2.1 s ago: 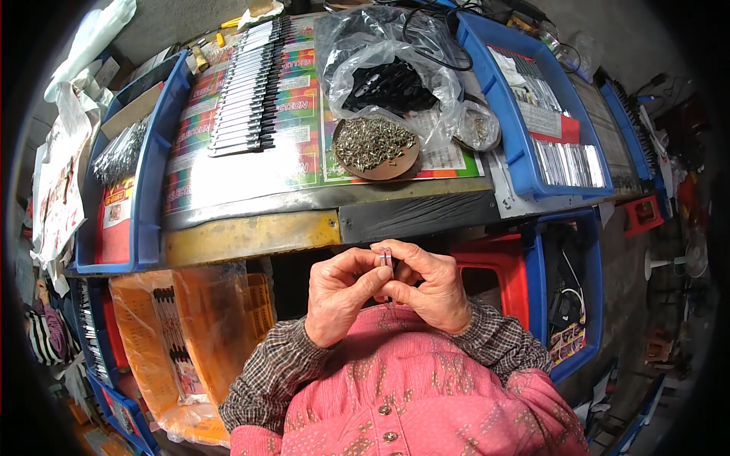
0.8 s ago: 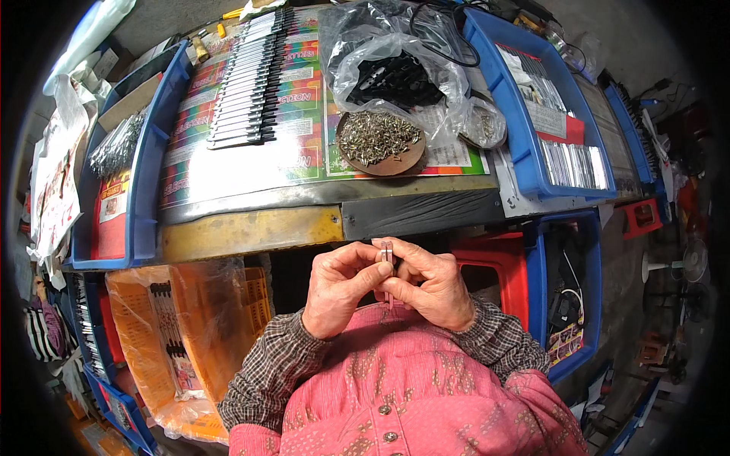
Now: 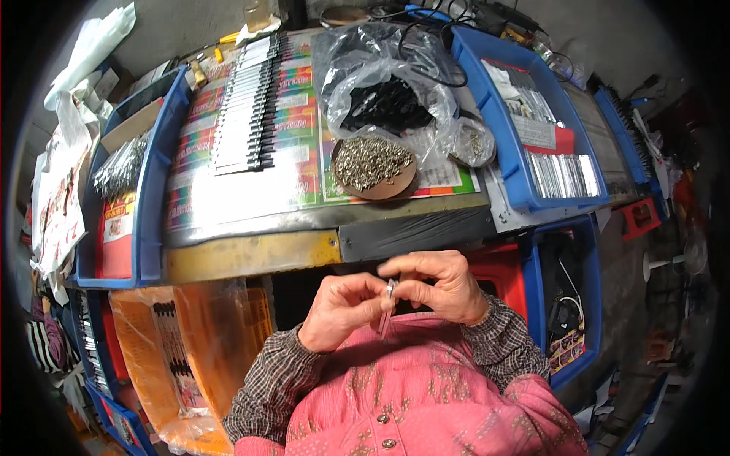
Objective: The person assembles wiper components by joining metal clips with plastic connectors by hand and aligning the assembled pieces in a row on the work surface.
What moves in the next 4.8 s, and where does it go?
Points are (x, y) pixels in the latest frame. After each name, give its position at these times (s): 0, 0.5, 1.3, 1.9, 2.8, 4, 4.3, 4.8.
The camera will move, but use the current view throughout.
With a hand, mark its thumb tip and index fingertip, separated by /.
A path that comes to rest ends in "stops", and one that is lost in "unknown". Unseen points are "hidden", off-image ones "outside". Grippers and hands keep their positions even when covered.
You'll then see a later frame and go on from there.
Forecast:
pair of silver metal strips: (388, 303) (385, 271) (351, 267) (350, 270) (365, 288) (371, 303) (375, 308) (379, 315)
black plastic connector: hidden hidden hidden (390, 134) (402, 264) (393, 288) (389, 301) (394, 308)
left hand: (388, 300)/(392, 298) (391, 281)/(388, 268) (354, 268)/(354, 259) (357, 273)/(355, 262) (372, 289)/(371, 277) (375, 302)/(380, 291) (376, 312)/(378, 299) (380, 318)/(382, 308)
right hand: (394, 287)/(383, 269) (391, 263)/(390, 256) (406, 127)/(404, 126) (397, 136)/(393, 127) (405, 267)/(397, 247) (395, 286)/(386, 279) (391, 301)/(384, 295) (393, 315)/(388, 301)

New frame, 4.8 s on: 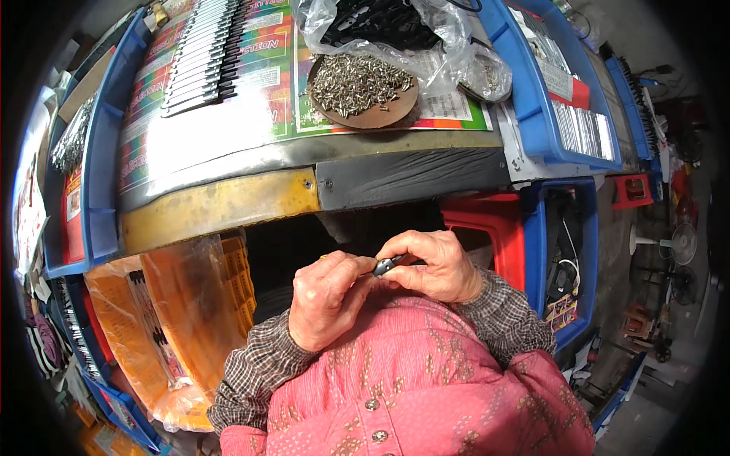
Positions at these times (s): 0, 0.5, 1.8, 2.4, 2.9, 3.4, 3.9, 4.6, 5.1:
pair of silver metal strips: (367, 274) (366, 277) (369, 272) (359, 245) (327, 231) (330, 234) (334, 240) (352, 251) hidden
black plastic connector: (386, 266) (383, 270) (384, 266) (374, 237) (342, 224) (347, 227) (350, 232) (361, 245) (360, 241)
tiny metal screw: hidden hidden hidden hidden hidden hidden (384, 158) (364, 237) hidden
left hand: (369, 277)/(371, 265) (374, 282)/(370, 268) (371, 276)/(370, 263) (360, 245)/(361, 232) (330, 235)/(325, 220) (334, 236)/(330, 224) (337, 242)/(333, 231) (355, 256)/(350, 239) (346, 254)/(349, 236)
right hand: (385, 274)/(379, 257) (383, 275)/(380, 258) (385, 269)/(381, 258) (391, 230)/(392, 205) (394, 139)/(392, 106) (406, 129)/(401, 119) (394, 161)/(400, 152) (374, 240)/(373, 230) (381, 242)/(370, 229)

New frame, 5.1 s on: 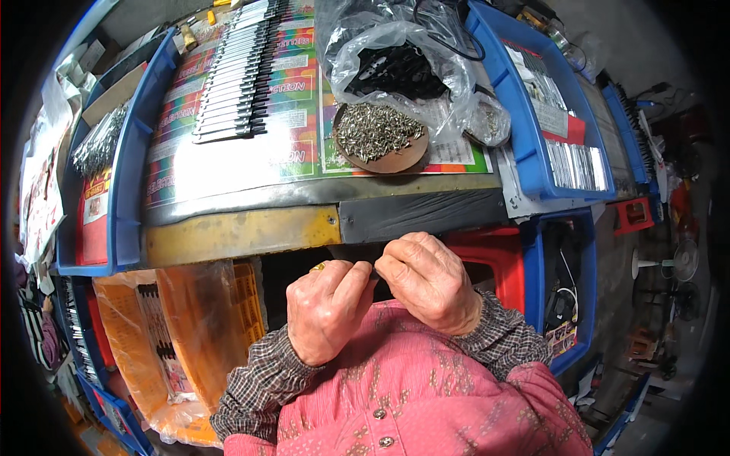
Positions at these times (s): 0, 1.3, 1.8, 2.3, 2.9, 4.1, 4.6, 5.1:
pair of silver metal strips: hidden hidden (369, 258) (347, 254) (345, 258) (364, 273) (366, 271) (360, 267)
black plastic connector: (374, 271) hidden (378, 253) (359, 249) (358, 253) (375, 267) (374, 265) (369, 262)
left hand: (360, 283)/(365, 266) (365, 278)/(366, 262) (362, 267)/(367, 249) (346, 263)/(345, 246) (345, 265)/(344, 252) (367, 278)/(363, 266) (360, 279)/(364, 261) (361, 275)/(359, 260)
right hand: (392, 273)/(384, 260) (392, 284)/(382, 261) (387, 260)/(387, 240) (399, 181)/(407, 151) (398, 174)/(404, 164) (382, 270)/(390, 260) (382, 268)/(386, 259) (381, 273)/(375, 257)

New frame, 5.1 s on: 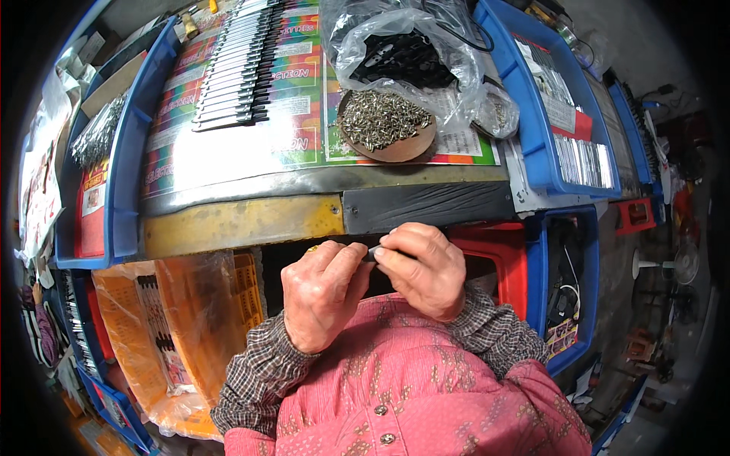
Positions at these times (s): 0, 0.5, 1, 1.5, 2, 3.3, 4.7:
pair of silver metal strips: (364, 258) (310, 194) (263, 135) (229, 91) (247, 24) (255, 18) hidden
black plastic connector: (373, 253) (376, 246) (378, 240) (249, 89) (264, 25) (275, 15) hidden
left hand: (364, 266)/(362, 251) (367, 267)/(371, 251) (364, 257)/(370, 238) (242, 100)/(234, 88) (250, 32)/(254, 21) (253, 32)/(262, 26) (137, 177)/(132, 180)
right hand: (385, 264)/(379, 247) (380, 248)/(376, 255) (382, 240)/(381, 232) (397, 211)/(405, 199) (397, 230)/(402, 217) (393, 232)/(398, 220) (412, 201)/(413, 199)

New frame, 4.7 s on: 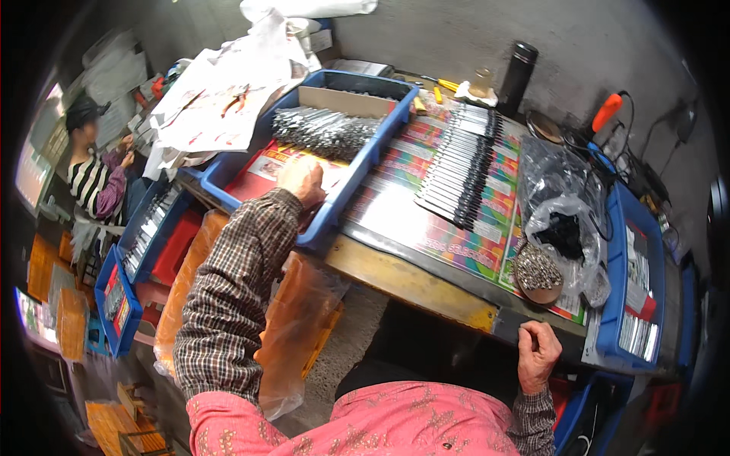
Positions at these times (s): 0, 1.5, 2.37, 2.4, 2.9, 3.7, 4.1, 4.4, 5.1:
silver metal strip: hidden hidden (425, 273) (426, 276) (501, 338) (511, 355) stops
silver metal strip: hidden hidden (630, 317) (632, 318) (571, 354) (514, 358) stops
left hand: (321, 188)/(314, 187) (294, 148)/(294, 143) (430, 261)/(433, 256) (434, 266)/(436, 262) (505, 336)/(504, 330) (512, 360)/(514, 352) (512, 358)/(512, 354) stops
right hand: (524, 329)/(526, 327) (624, 318)/(627, 312) (625, 324)/(630, 326) (626, 322)/(631, 325) (563, 351)/(569, 344) (498, 370)/(519, 331) stops

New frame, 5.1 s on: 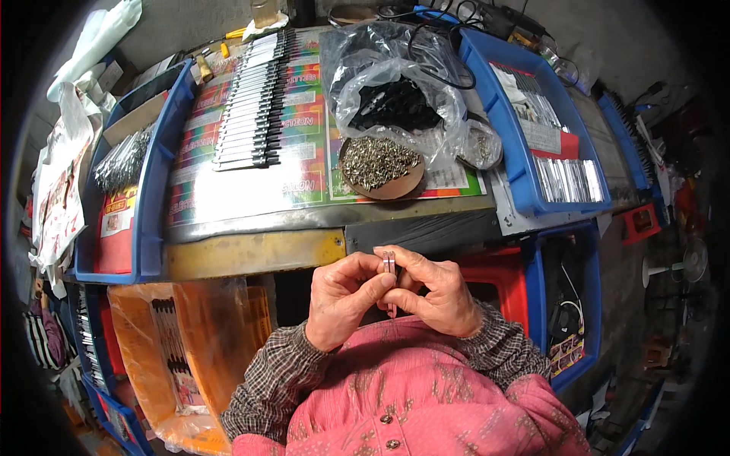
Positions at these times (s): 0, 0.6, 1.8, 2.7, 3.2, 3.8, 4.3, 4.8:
silver metal strip: (387, 276) (394, 268) (353, 258) (353, 265) (370, 286) (374, 299) (380, 311) (381, 315)
silver metal strip: (392, 276) (397, 271) (355, 261) (355, 270) (372, 290) (376, 302) (382, 313) (382, 317)
black plastic connector: hidden hidden hidden (405, 217) (397, 268) (395, 288) (395, 307) (396, 308)
left hand: (387, 278)/(392, 272) (399, 284)/(395, 269) (358, 264)/(355, 252) (356, 272)/(354, 262) (376, 292)/(375, 279) (381, 304)/(382, 292) (386, 318)/(388, 303) (384, 321)/(384, 306)
right hand: (385, 294)/(380, 244) (397, 270)/(397, 260) (372, 118)/(377, 111) (404, 226)/(401, 208) (409, 272)/(404, 258) (405, 285)/(401, 279) (405, 308)/(400, 302) (395, 320)/(390, 300)

